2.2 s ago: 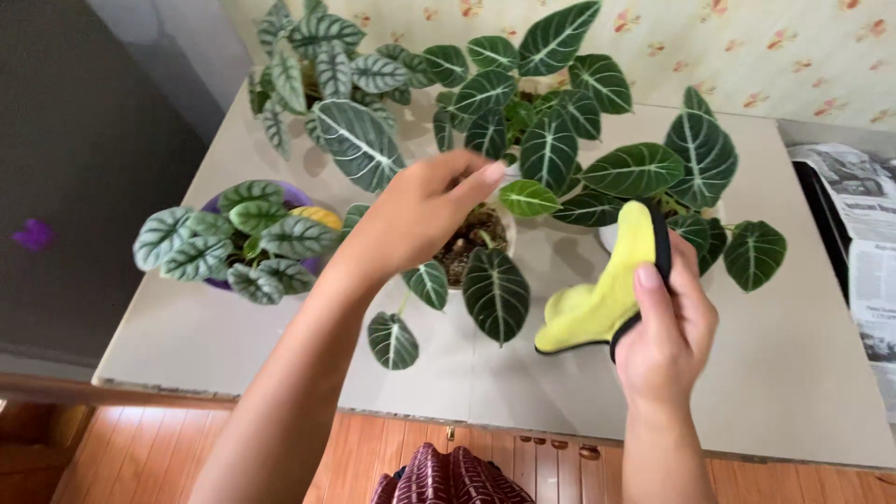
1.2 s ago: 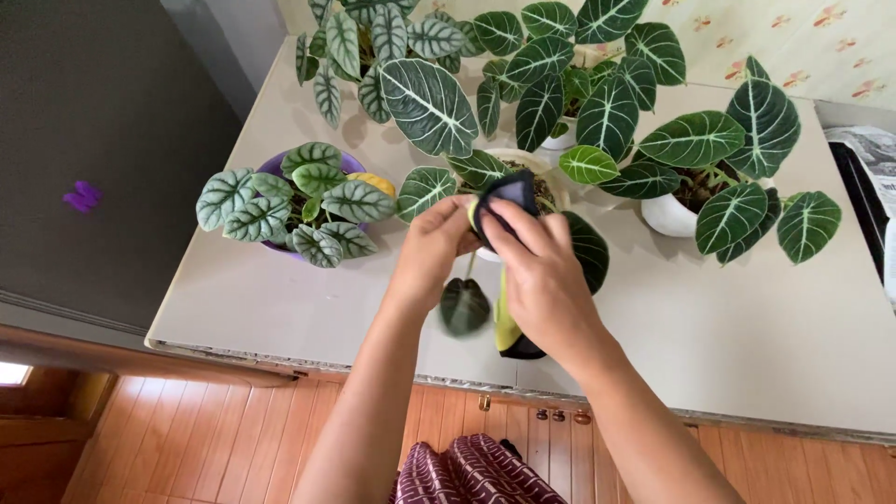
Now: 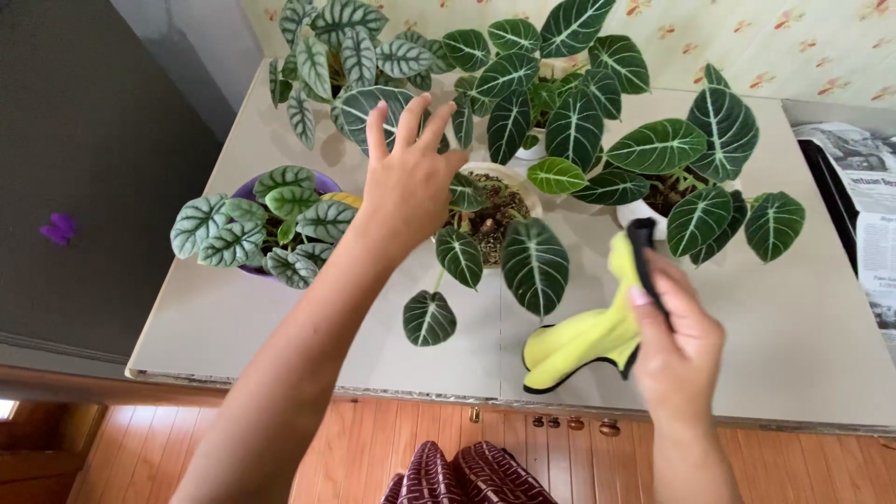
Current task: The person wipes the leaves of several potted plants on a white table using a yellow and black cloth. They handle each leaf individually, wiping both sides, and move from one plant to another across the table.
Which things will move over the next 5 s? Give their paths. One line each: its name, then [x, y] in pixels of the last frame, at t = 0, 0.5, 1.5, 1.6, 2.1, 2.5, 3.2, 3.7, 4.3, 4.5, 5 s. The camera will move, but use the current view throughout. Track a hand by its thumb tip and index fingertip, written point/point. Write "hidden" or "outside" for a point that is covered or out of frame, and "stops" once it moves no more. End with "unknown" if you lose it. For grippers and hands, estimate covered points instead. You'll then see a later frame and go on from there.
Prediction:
yellow and black cloth: [595, 325] [622, 249] [492, 193] [481, 206] [484, 195] [493, 182] [651, 290] [705, 268] [562, 293] [560, 330] [561, 334]
dark-leaved plant in cream pot: [483, 217] [493, 217] [475, 215] [474, 217] [479, 216] [481, 219] [500, 227] [505, 232] stops
left hand: [427, 179]/[455, 169] [520, 141]/[510, 145] [426, 139]/[512, 152] [426, 140]/[511, 155] [430, 133]/[514, 151] [438, 124]/[518, 150] [548, 315]/[517, 298] [558, 291]/[528, 283] [489, 279]/[556, 253] [486, 287]/[545, 253] [478, 275]/[540, 240]
right hand: [629, 293]/[634, 255] [634, 217]/[646, 175] [490, 213]/[468, 206] [484, 226]/[462, 219] [493, 211]/[472, 208] [501, 201]/[478, 197] [707, 243]/[711, 255] [724, 302]/[745, 216] [561, 323]/[535, 295] [571, 337]/[545, 322] [576, 352]/[545, 337]

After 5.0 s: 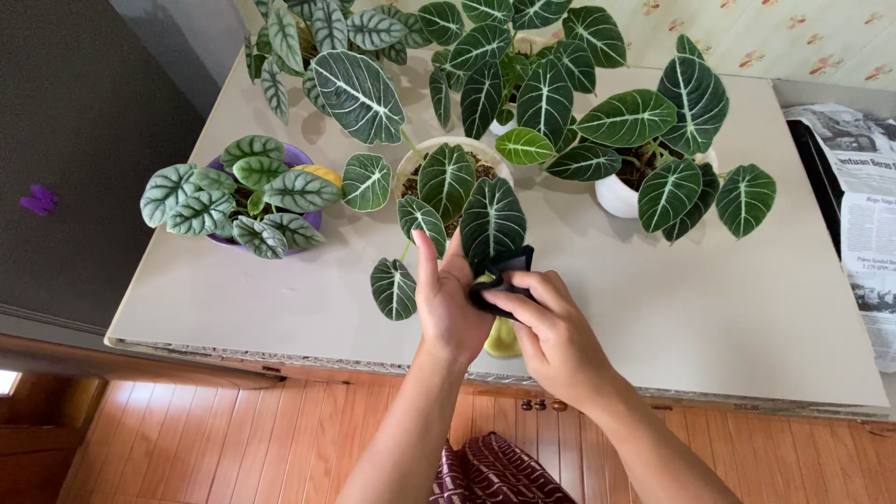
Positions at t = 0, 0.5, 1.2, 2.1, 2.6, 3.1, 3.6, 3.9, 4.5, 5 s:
yellow and black cloth: [503, 294] [499, 314] [489, 302] [541, 326] [479, 330] [485, 340] [506, 310] [497, 273] [541, 282] [433, 274]
left hand: [416, 232]/[485, 200] [466, 235]/[492, 212] [392, 227]/[394, 209] [467, 315]/[435, 259] [383, 306]/[456, 269] [387, 299]/[452, 261] [380, 287]/[386, 272] [414, 232]/[401, 211] [414, 219]/[426, 195] [358, 207]/[432, 194]
right hand: [517, 311]/[486, 296] [517, 309]/[489, 289] [499, 226]/[495, 209] [557, 333]/[565, 295] [478, 361]/[454, 348] [483, 358]/[459, 356] [499, 220]/[498, 222] [509, 192]/[513, 173] [548, 254]/[556, 213] [444, 293]/[419, 265]

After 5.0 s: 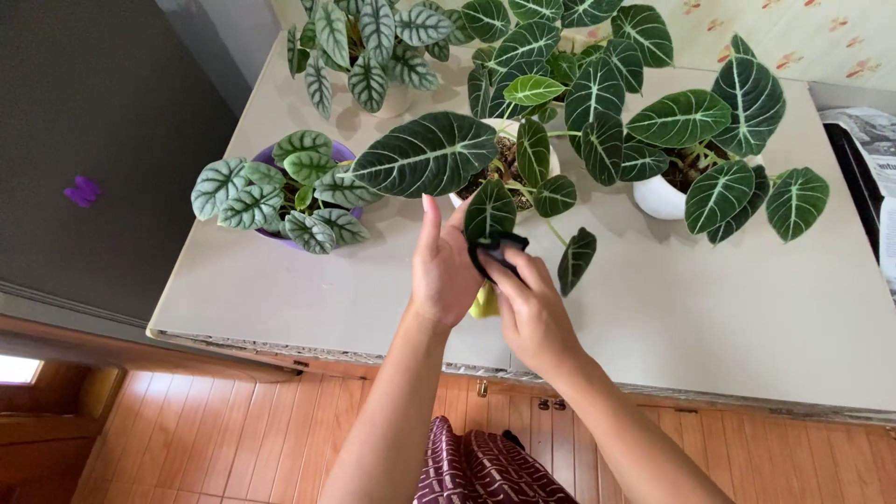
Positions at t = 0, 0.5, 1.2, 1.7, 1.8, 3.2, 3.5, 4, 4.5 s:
yellow and black cloth: [493, 266] [490, 260] [492, 290] [430, 226] [427, 196] [403, 196] [417, 290] [585, 292] [551, 290]
dark-leaved plant in cream pot: [504, 168] [507, 168] [506, 167] [493, 173] [488, 173] [483, 170] [488, 165] [505, 165] [506, 173]
left hand: [425, 197]/[495, 185] [425, 194]/[493, 182] [449, 201]/[481, 184] [275, 152]/[403, 107] [280, 163]/[404, 123] [314, 157]/[408, 144] [322, 147]/[421, 129] [447, 213]/[439, 203] [466, 197]/[469, 194]
right hand: [503, 285]/[480, 257] [502, 272]/[472, 249] [513, 296]/[482, 274] [441, 158]/[438, 117] [432, 173]/[430, 132] [403, 220]/[388, 179] [439, 289]/[408, 265] [650, 238]/[642, 229] [560, 170]/[548, 173]

